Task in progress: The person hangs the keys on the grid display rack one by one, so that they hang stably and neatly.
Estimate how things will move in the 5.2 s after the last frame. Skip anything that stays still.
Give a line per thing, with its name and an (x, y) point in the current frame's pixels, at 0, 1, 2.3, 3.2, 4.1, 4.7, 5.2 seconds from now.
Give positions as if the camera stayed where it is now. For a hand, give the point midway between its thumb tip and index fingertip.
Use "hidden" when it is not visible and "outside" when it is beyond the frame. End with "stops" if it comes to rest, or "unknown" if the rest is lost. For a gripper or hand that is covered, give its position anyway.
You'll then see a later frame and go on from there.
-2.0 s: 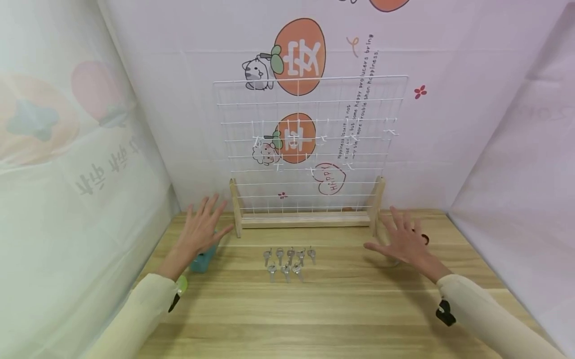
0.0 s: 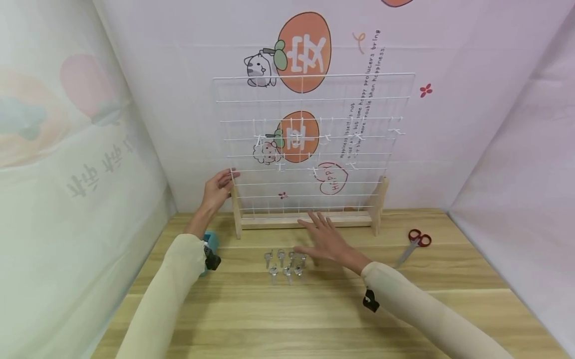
silver key with ring: (268, 259) (268, 259) (273, 253) (270, 206) (261, 161) (260, 155) (258, 156)
right hand: (302, 234) (280, 247) (274, 242) (274, 195) (264, 148) (270, 145) (284, 167)

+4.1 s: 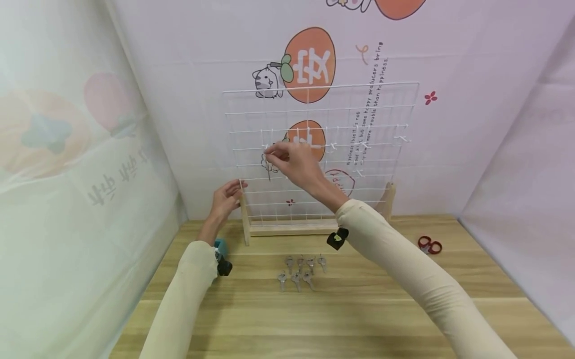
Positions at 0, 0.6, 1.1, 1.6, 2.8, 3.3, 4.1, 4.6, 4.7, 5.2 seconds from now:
silver key with ring: (290, 263) (290, 263) (290, 263) (290, 263) (290, 263) (290, 264) (291, 264) (291, 262) (290, 261) (291, 247)
right hand: (272, 156) (278, 154) (291, 174) (299, 197) (296, 248) (295, 256) (296, 258) (296, 253) (296, 251) (296, 239)

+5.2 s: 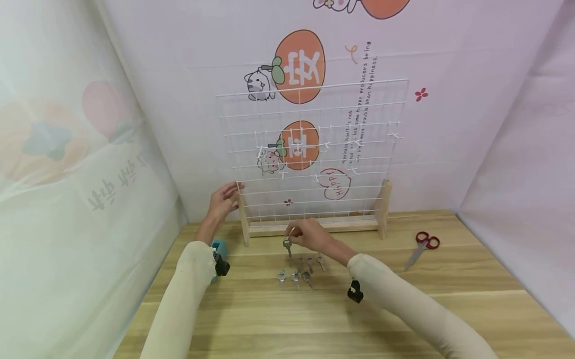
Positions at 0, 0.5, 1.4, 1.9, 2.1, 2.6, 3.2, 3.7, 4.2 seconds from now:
silver key with ring: (287, 246) (292, 220) (298, 165) (298, 160) stops
right hand: (293, 238) (298, 212) (307, 156) (306, 149) (306, 150) (307, 157) (310, 182) (313, 216) (311, 237)

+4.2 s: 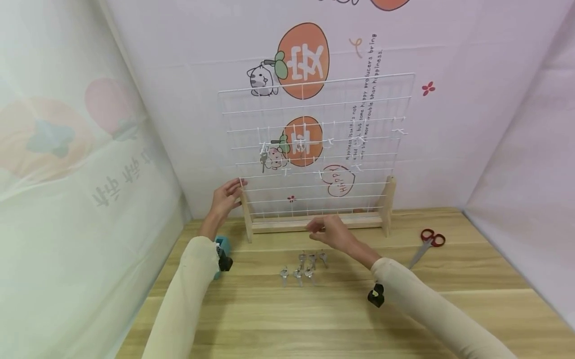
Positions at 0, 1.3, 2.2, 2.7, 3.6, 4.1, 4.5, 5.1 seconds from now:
silver key with ring: (302, 259) (301, 257) (300, 235) (307, 219) (331, 173) (332, 155) (330, 153) (329, 151)
right hand: (314, 234) (308, 250) (306, 230) (312, 211) (340, 163) (340, 145) (340, 143) (342, 152)

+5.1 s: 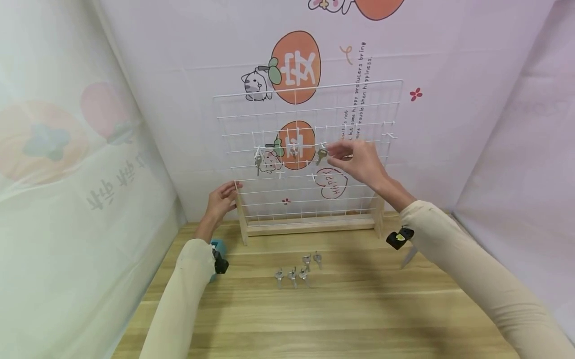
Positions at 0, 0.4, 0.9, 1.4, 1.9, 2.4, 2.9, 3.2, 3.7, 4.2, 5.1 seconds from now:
silver key with ring: (306, 261) (306, 261) (306, 261) (306, 261) (306, 261) (306, 261) (307, 260) (306, 259) (308, 253) (315, 233) (345, 195)
right hand: (334, 155) (333, 167) (328, 184) (321, 210) (317, 229) (316, 245) (315, 255) (313, 252) (314, 247) (321, 225) (353, 185)

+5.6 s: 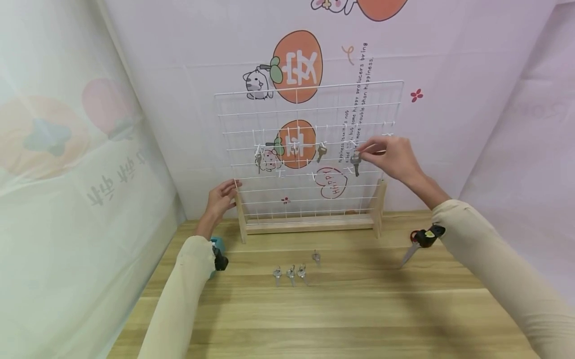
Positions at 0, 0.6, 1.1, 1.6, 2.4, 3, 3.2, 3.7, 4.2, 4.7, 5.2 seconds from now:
silver key with ring: (316, 257) (316, 257) (316, 257) (316, 257) (316, 257) (316, 257) (316, 257) (316, 257) (316, 256) (323, 255) (335, 242)
right hand: (367, 154) (367, 145) (367, 155) (358, 178) (338, 214) (329, 236) (327, 242) (322, 252) (321, 251) (329, 246) (341, 232)

